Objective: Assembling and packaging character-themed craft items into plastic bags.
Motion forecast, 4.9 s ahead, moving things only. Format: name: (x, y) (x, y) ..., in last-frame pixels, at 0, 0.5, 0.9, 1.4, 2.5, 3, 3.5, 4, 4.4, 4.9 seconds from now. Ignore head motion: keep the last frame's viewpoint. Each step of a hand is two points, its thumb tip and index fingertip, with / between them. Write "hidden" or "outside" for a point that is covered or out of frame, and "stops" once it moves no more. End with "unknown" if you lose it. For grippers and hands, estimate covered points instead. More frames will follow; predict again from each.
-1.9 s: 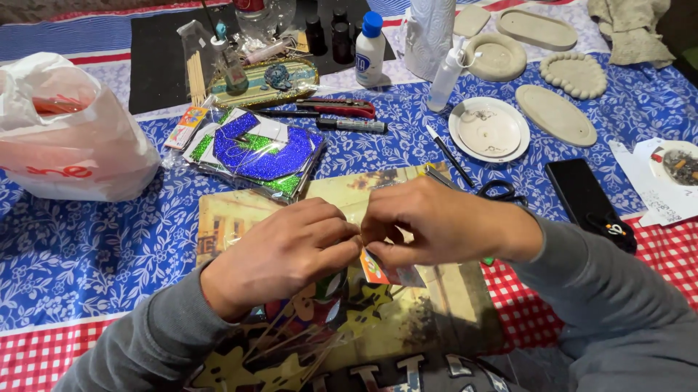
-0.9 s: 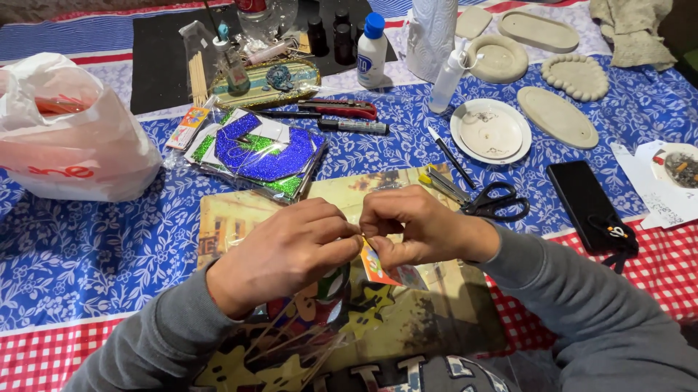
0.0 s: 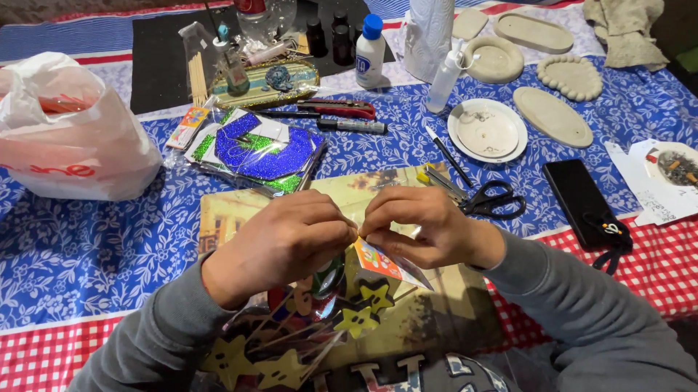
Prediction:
clear plastic bag of star and character toppers: (300, 316) (297, 316) (301, 310) (301, 309) (296, 309) (292, 315) (292, 308) (293, 303) stops
orange and white printed header card: (386, 260) (384, 255) (383, 211) (388, 215) (386, 225) (381, 227) (372, 219) (370, 216) (360, 201) (355, 196)
left hand: (343, 252)/(342, 241) (340, 246)/(338, 238) (338, 227)/(355, 203) (353, 227)/(339, 221) (344, 233)/(337, 224) (340, 240)/(334, 230) (327, 228)/(328, 215) (330, 213)/(327, 204) (328, 194)/(328, 185) (331, 186)/(329, 182)
right hand: (376, 241)/(368, 233) (377, 219)/(370, 214) (374, 225)/(363, 220) (370, 219)/(356, 212) (362, 225)/(353, 227) (360, 233)/(355, 234) (361, 229)/(347, 224) (359, 224)/(342, 215) (355, 184)/(364, 149) (348, 199)/(352, 197)

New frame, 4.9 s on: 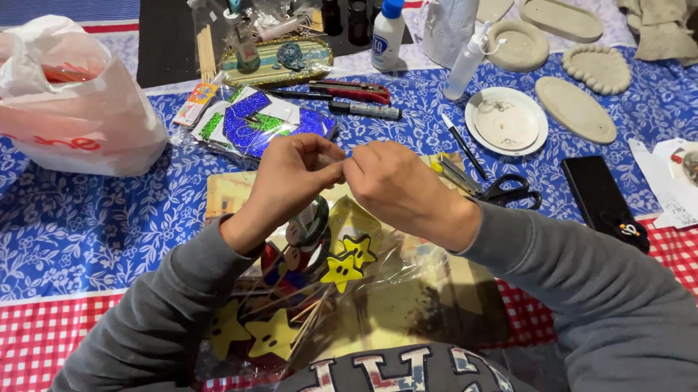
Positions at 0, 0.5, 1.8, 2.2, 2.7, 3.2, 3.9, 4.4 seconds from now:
orange and white printed header card: (368, 177) (363, 173) hidden hidden hidden (310, 165) (315, 171) (313, 170)
green lighter: hidden (485, 241) hidden hidden (541, 273) hidden hidden hidden
left hand: (344, 166)/(342, 162) (329, 163)/(333, 158) (366, 204)/(363, 201) (359, 202)/(354, 202) (364, 205)/(359, 205) (368, 207)/(361, 206) (368, 214)/(356, 213) (368, 210)/(356, 214)
right hand: (362, 179)/(366, 178) (425, 110)/(430, 112) (408, 193)/(400, 193) (453, 232)/(470, 222) (505, 216)/(515, 203) (387, 194)/(388, 178) (383, 199)/(385, 179) (381, 201)/(374, 172)

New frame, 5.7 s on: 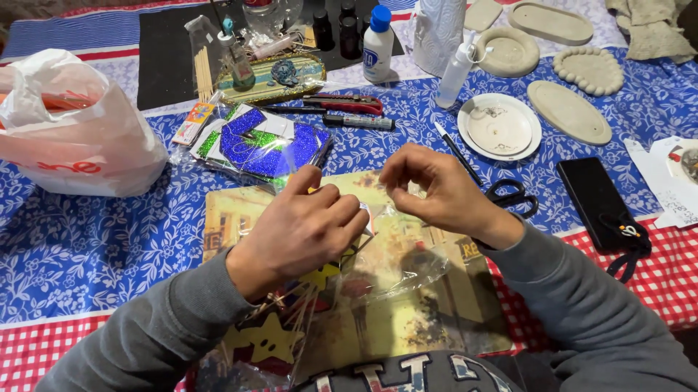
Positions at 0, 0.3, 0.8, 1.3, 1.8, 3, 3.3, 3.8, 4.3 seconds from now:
orange and white printed header card: (312, 189) (295, 177) (295, 178) hidden hidden (361, 163) (363, 166) (355, 164) (352, 166)
left hand: (358, 225)/(344, 223) (357, 221)/(352, 213) (350, 223)/(345, 217) (344, 208)/(338, 207) (350, 186)/(339, 182) (358, 217)/(358, 202) (353, 206)/(353, 195) (350, 208)/(346, 198) (347, 207)/(346, 192)
right hand: (391, 194)/(385, 182) (375, 205)/(367, 196) (366, 210)/(375, 198) (400, 199)/(397, 198) (380, 198)/(365, 194) (380, 195)/(369, 211) (373, 195)/(361, 200) (363, 192)/(363, 199) (362, 194)/(357, 197)

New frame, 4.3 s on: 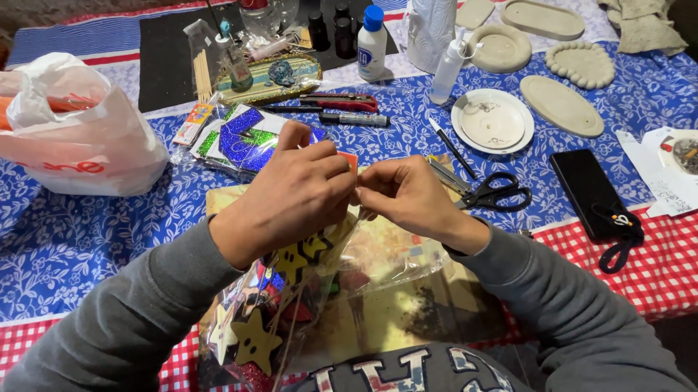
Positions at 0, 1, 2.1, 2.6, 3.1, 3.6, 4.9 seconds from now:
clear plastic bag of star and character toppers: (284, 278) (283, 283) (279, 282) (281, 280) (286, 274) (289, 285) (306, 293)
orange and white printed header card: (347, 163) (321, 169) (324, 159) (327, 153) (357, 154) (395, 157) (395, 157)
left hand: (343, 203)/(341, 189) (328, 199)/(317, 129) (324, 162)/(319, 157) (326, 163)/(326, 156) (350, 153)/(351, 153) (314, 185)/(315, 180) (345, 197)/(347, 174)
right hand: (358, 191)/(353, 194) (361, 198)/(351, 196) (338, 208)/(347, 198) (419, 163)/(423, 164) (376, 163)/(374, 153) (348, 193)/(348, 181) (356, 206)/(351, 196)

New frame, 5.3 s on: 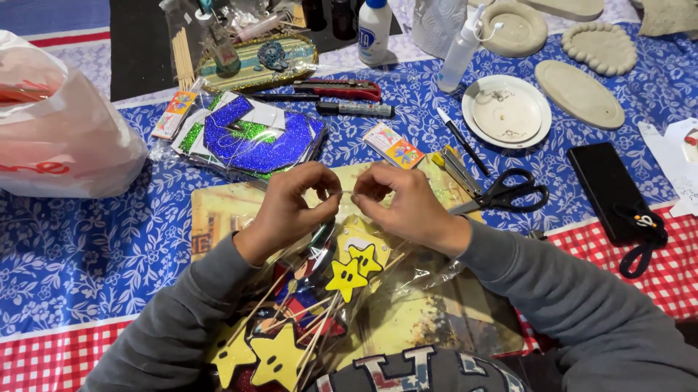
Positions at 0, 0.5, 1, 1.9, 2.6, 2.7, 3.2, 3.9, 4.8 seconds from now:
left hand: (339, 197)/(334, 190) (340, 210)/(343, 202) (353, 212)/(349, 200) (369, 215)/(356, 209) (364, 216)/(355, 209) (364, 216)/(351, 210) (362, 217)/(355, 214) (367, 211)/(362, 202) (352, 216)/(356, 205)
right hand: (357, 200)/(360, 190) (358, 209)/(361, 200) (368, 218)/(372, 202) (371, 217)/(379, 201) (368, 220)/(377, 207) (369, 218)/(376, 209) (366, 223)/(378, 209) (367, 213)/(379, 208) (370, 209)/(371, 200)

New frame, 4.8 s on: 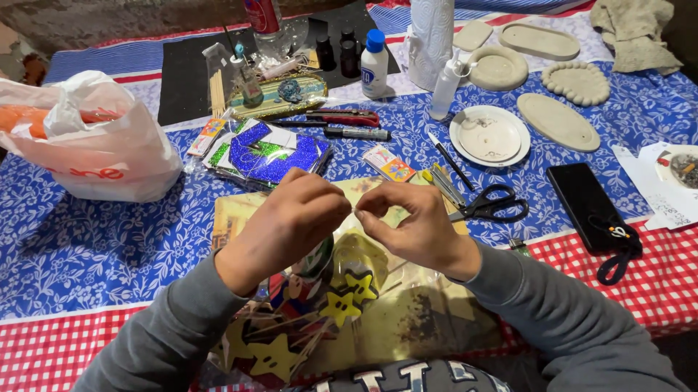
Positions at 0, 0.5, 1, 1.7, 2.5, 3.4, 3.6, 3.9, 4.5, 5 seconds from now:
left hand: (341, 220)/(344, 210) (335, 244)/(355, 223) (332, 247)/(345, 226) (336, 247)/(342, 235) (331, 247)/(335, 235) (329, 238)/(332, 228) (334, 223)/(339, 212) (346, 200)/(342, 190) (335, 214)/(346, 202) (336, 222)/(338, 214)
right hand: (360, 215)/(360, 207) (365, 220)/(359, 218) (367, 236)/(361, 227) (360, 213)/(364, 213) (356, 208)/(361, 214) (374, 196)/(369, 202) (363, 217)/(354, 192) (354, 216)/(352, 199) (359, 206)/(355, 207) (361, 209)/(363, 212)

